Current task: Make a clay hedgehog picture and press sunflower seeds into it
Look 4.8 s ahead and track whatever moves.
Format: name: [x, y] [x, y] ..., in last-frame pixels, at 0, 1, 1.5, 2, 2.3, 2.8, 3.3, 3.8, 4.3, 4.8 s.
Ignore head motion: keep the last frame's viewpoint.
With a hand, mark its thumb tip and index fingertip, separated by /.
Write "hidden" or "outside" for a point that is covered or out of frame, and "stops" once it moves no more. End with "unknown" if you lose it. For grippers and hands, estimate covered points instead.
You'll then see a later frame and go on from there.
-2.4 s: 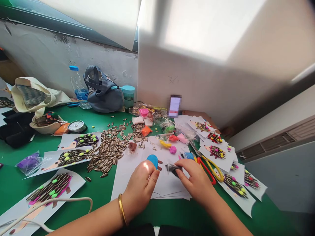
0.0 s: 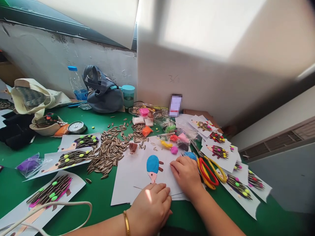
tiny bit of dark clay: [171, 165] [171, 168] [170, 168] [170, 169] [170, 169] [170, 169] [171, 170] [171, 170] [170, 170] [164, 167]
left hand: [171, 210]/[172, 201] [169, 213]/[168, 203] [170, 214]/[170, 203] [171, 219]/[172, 206] stops
right hand: [173, 164]/[171, 166] [178, 171]/[171, 167] [177, 174]/[170, 169] [177, 173]/[170, 169] [177, 173]/[169, 170] [176, 172]/[170, 168] [175, 171]/[170, 168] [173, 171]/[170, 170] [172, 169]/[170, 171] [167, 167]/[164, 170]

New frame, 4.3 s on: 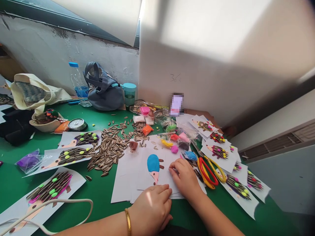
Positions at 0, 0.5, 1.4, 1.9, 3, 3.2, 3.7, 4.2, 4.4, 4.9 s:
tiny bit of dark clay: [170, 168] [164, 166] [164, 168] hidden hidden hidden hidden hidden hidden hidden
left hand: [170, 219]/[170, 204] [169, 218]/[169, 204] [170, 218]/[169, 205] [169, 218]/[169, 205] [170, 219]/[169, 205] [170, 218]/[170, 204] [169, 218]/[170, 205] [170, 217]/[171, 204] [171, 213]/[173, 200] [161, 187]/[163, 167]
right hand: [172, 168]/[170, 170] [167, 165]/[164, 169] [168, 168]/[164, 168] [169, 172]/[163, 169] [169, 172]/[163, 169] [170, 171]/[164, 168] [170, 172]/[163, 167] [171, 171]/[165, 163] [172, 172]/[163, 158] [174, 172]/[165, 159]

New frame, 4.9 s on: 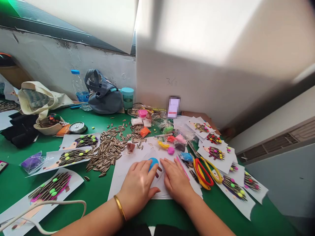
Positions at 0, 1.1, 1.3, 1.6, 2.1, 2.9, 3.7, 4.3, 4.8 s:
left hand: [156, 188]/[158, 168] [151, 164]/[151, 158] [148, 163]/[149, 157] [150, 165]/[151, 160] [151, 161]/[151, 158] stops
right hand: [169, 173]/[161, 161] [169, 159]/[165, 155] [167, 157]/[162, 154] [164, 161]/[160, 159] [164, 162]/[160, 160] [164, 162]/[163, 164] [164, 163]/[162, 164] [164, 164]/[160, 162] [164, 163]/[159, 160]

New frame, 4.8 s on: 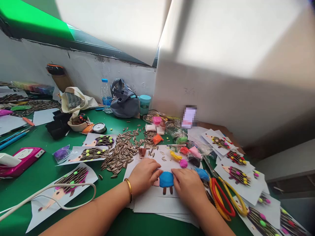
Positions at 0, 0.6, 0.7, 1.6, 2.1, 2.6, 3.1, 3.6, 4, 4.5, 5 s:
small plastic bag of yellow clay: [176, 156] [176, 156] [176, 156] [174, 153] [167, 169] [170, 170] [169, 176] [169, 171] [183, 155] [178, 162] [180, 162]
left hand: [162, 171]/[161, 168] [161, 170]/[161, 168] [161, 169]/[161, 168] [161, 170]/[162, 168] [161, 166]/[163, 165] [164, 169]/[164, 167] [166, 174]/[163, 176] [161, 167]/[162, 169] [159, 167]/[161, 163] [159, 168]/[162, 166] [135, 150]/[132, 141]
right hand: [176, 175]/[171, 171] [176, 176]/[171, 172] [176, 175]/[171, 172] [178, 157]/[177, 156] [174, 174]/[169, 167] [173, 178]/[170, 164] [167, 181]/[165, 172] [172, 176]/[169, 168] [185, 164]/[183, 153] [183, 166]/[180, 161] [185, 164]/[183, 164]

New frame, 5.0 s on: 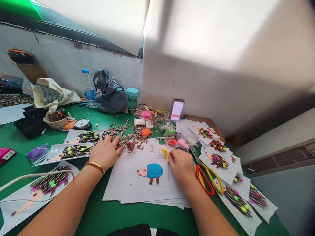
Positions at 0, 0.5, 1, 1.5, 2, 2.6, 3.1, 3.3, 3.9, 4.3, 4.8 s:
small plastic bag of yellow clay: [166, 154] [165, 154] [164, 152] [162, 150] [161, 145] [158, 145] stops
handful of sunflower seeds: hidden [114, 139] [110, 136] [127, 150] [131, 156] [130, 157] [130, 156] [130, 156] [136, 165] [137, 168] [132, 160]
left hand: [122, 146]/[119, 137] [121, 142]/[119, 143] [113, 131]/[114, 136] [131, 142]/[130, 143] [136, 148]/[134, 150] [135, 149]/[133, 150] [135, 149]/[133, 151] [135, 148]/[133, 150] [142, 154]/[141, 158] [145, 156]/[142, 163] [137, 150]/[136, 154]
right hand: [171, 155]/[170, 156] [172, 155]/[169, 154] [171, 154]/[170, 155] [168, 155]/[168, 155] [170, 147]/[170, 149] [163, 163]/[160, 159] [163, 159]/[162, 159] [163, 157]/[162, 158] [141, 158]/[139, 159] [140, 161]/[142, 163] [154, 156]/[153, 159]

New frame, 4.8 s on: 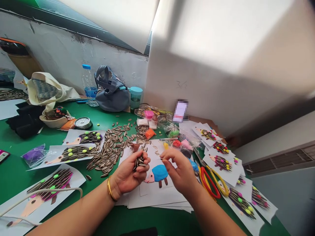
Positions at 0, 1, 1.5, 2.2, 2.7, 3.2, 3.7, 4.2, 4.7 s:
single sunflower seed: [161, 159] [168, 160] [167, 160] [169, 163] [166, 161] [164, 165] [164, 163] [159, 168] [156, 169]
left hand: [144, 152]/[144, 156] [139, 149]/[139, 152] [139, 147]/[139, 152] [141, 149]/[140, 152] stops
right hand: [165, 160]/[163, 163] [172, 163]/[167, 159] [171, 165]/[166, 162] [171, 164]/[168, 163] [171, 163]/[164, 159] [167, 165]/[166, 167] [169, 165]/[167, 167] [162, 168]/[159, 169] [159, 168]/[157, 169]

